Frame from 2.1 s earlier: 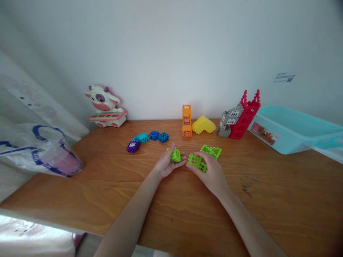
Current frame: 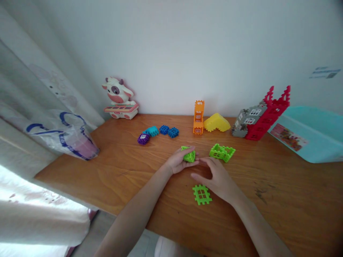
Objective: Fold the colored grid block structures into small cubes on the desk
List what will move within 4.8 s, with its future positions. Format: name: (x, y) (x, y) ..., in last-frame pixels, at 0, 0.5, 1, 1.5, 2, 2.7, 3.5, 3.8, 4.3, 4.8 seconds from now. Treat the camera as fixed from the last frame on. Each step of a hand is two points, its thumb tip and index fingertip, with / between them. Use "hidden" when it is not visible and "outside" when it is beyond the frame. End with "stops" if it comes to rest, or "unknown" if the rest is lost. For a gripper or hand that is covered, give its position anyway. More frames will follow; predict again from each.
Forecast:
stack of green grid tiles: (189, 154) (186, 153) (195, 164) (175, 141) (163, 140) stops
green window tile: (202, 194) (204, 176) (200, 163) hidden hidden hidden hidden hidden hidden hidden
green grid block structure: (217, 151) (217, 151) (217, 151) (217, 151) (217, 151) (217, 151) (213, 148) (223, 152) (222, 156) (220, 158)
left hand: (193, 148)/(193, 149) (191, 146)/(192, 148) (200, 152)/(206, 158) (183, 144)/(179, 139) (167, 146)/(164, 137) (165, 142)/(166, 130) (214, 153)/(216, 153) (217, 159)/(223, 161) (218, 164)/(217, 156) (214, 163)/(223, 152)
right hand: (194, 177)/(197, 161) (195, 179)/(196, 169) (198, 164)/(204, 151) (202, 158)/(208, 148) (202, 160)/(204, 150) (200, 163)/(202, 153) (230, 148)/(234, 144) (227, 159)/(231, 147) (222, 164)/(224, 148) (219, 165)/(220, 151)

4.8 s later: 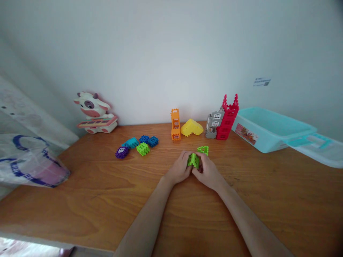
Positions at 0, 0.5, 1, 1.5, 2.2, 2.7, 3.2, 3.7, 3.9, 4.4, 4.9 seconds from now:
green grid block structure: (193, 161) (191, 158) (195, 159) (183, 155) (190, 166) (184, 169) (190, 173) (183, 160) (182, 160) (179, 157) (178, 155)
green grid block structure: (204, 151) (204, 151) (204, 151) (204, 151) (204, 151) (204, 151) (204, 151) (203, 152) (203, 152) (197, 151) (200, 152)
left hand: (190, 166)/(195, 155) (185, 162)/(189, 152) (188, 162)/(194, 150) (186, 156)/(188, 160) (188, 152)/(195, 171) (185, 151)/(193, 170) (190, 155)/(202, 165) (184, 149)/(187, 150) (180, 148)/(184, 151) (173, 146)/(179, 148) (168, 146)/(175, 147)
right hand: (194, 167)/(193, 154) (197, 163)/(192, 152) (200, 163)/(193, 150) (197, 155)/(196, 155) (191, 158)/(191, 158) (200, 154)/(203, 154) (189, 166)/(188, 163) (202, 154)/(205, 147) (201, 155)/(202, 152) (198, 156)/(198, 153) (199, 155)/(201, 154)

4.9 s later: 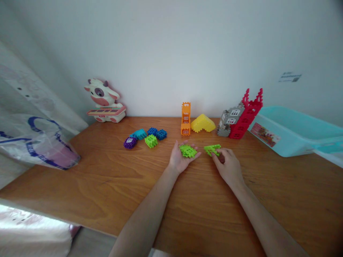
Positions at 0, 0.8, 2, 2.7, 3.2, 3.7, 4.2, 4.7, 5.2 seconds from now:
green grid block structure: (188, 151) (188, 153) (184, 150) (193, 153) (198, 159) (184, 146) (197, 162) (201, 165) (202, 164)
green grid block structure: (212, 150) (209, 150) (205, 149) (202, 154) (205, 159) (217, 154) (214, 153) stops
left hand: (178, 141)/(187, 142) (182, 141)/(187, 144) (182, 142)/(185, 143) (202, 151)/(201, 149) (210, 166)/(207, 152) (191, 145)/(189, 141) (199, 154)/(206, 155) (207, 167)/(210, 160) (203, 170)/(213, 163)
right hand: (213, 153)/(214, 152) (209, 154)/(210, 152) (208, 157)/(206, 154) (207, 160)/(209, 154) (208, 163)/(201, 155) (217, 147)/(214, 146) (208, 151)/(207, 147) (206, 153)/(204, 151) (207, 152)/(207, 154)

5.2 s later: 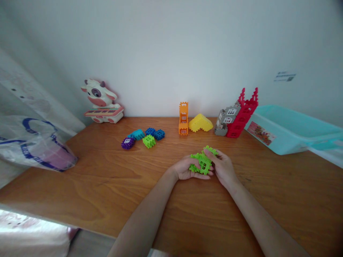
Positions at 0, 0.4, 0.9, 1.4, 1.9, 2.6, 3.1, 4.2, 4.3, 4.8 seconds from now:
green grid block structure: (199, 163) (200, 165) (198, 161) (200, 161) (201, 164) (199, 166) (198, 164) (157, 152) (152, 149) (154, 149)
green grid block structure: (211, 151) (222, 149) (204, 154) hidden hidden hidden hidden hidden hidden hidden
left hand: (200, 169)/(209, 162) (204, 168)/(208, 160) (199, 148)/(207, 153) (198, 146)/(207, 156) (202, 152)/(209, 156) (205, 165)/(208, 162) (205, 165)/(207, 161) (161, 154)/(162, 145) (155, 148)/(156, 140) (154, 147)/(157, 141)
right hand: (204, 152)/(204, 153) (221, 143)/(222, 143) (201, 154)/(200, 148) (195, 166)/(197, 150) (195, 171)/(195, 153) (195, 173)/(194, 157) (196, 172)/(194, 153) (157, 164)/(160, 144) (155, 159)/(159, 146) (152, 157)/(161, 153)

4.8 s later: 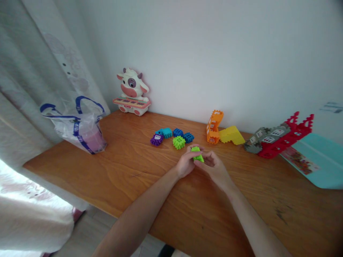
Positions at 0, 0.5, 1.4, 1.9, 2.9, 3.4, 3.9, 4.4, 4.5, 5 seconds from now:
green grid block structure: (197, 154) (204, 160) (202, 164) (202, 167) (204, 173) (204, 170) (200, 145) (182, 136) (180, 138) (178, 140)
left hand: (202, 152)/(198, 146) (211, 163)/(211, 152) (211, 174)/(207, 161) (212, 180)/(211, 160) (215, 168)/(214, 168) (216, 169)/(215, 169) (199, 142)/(196, 143) (184, 147)/(173, 133) (183, 148)/(174, 135) (181, 146)/(177, 138)
right hand: (196, 162)/(202, 159) (203, 168)/(206, 163) (209, 166)/(207, 163) (204, 163)/(205, 164) (198, 178)/(199, 162) (200, 180)/(199, 161) (196, 153)/(194, 141) (183, 143)/(180, 136) (182, 144)/(178, 138) (182, 146)/(177, 139)

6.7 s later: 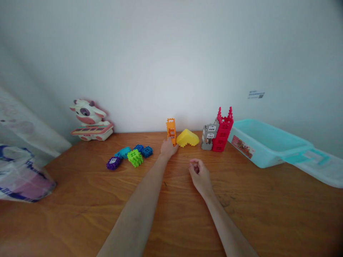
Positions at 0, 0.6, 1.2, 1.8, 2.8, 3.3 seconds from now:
orange grid block structure: (171, 131) (170, 153) (183, 172) (180, 166) (184, 164) (191, 164)
left hand: (178, 144)/(172, 138) (167, 168)/(165, 158) (173, 172)/(168, 158) (171, 166)/(168, 156) (175, 171)/(171, 158) (165, 161)/(175, 157)
right hand: (190, 163)/(190, 162) (192, 161)/(194, 159) (189, 169)/(191, 161) (186, 168)/(189, 159) (186, 168)/(187, 160) (193, 166)/(196, 158)

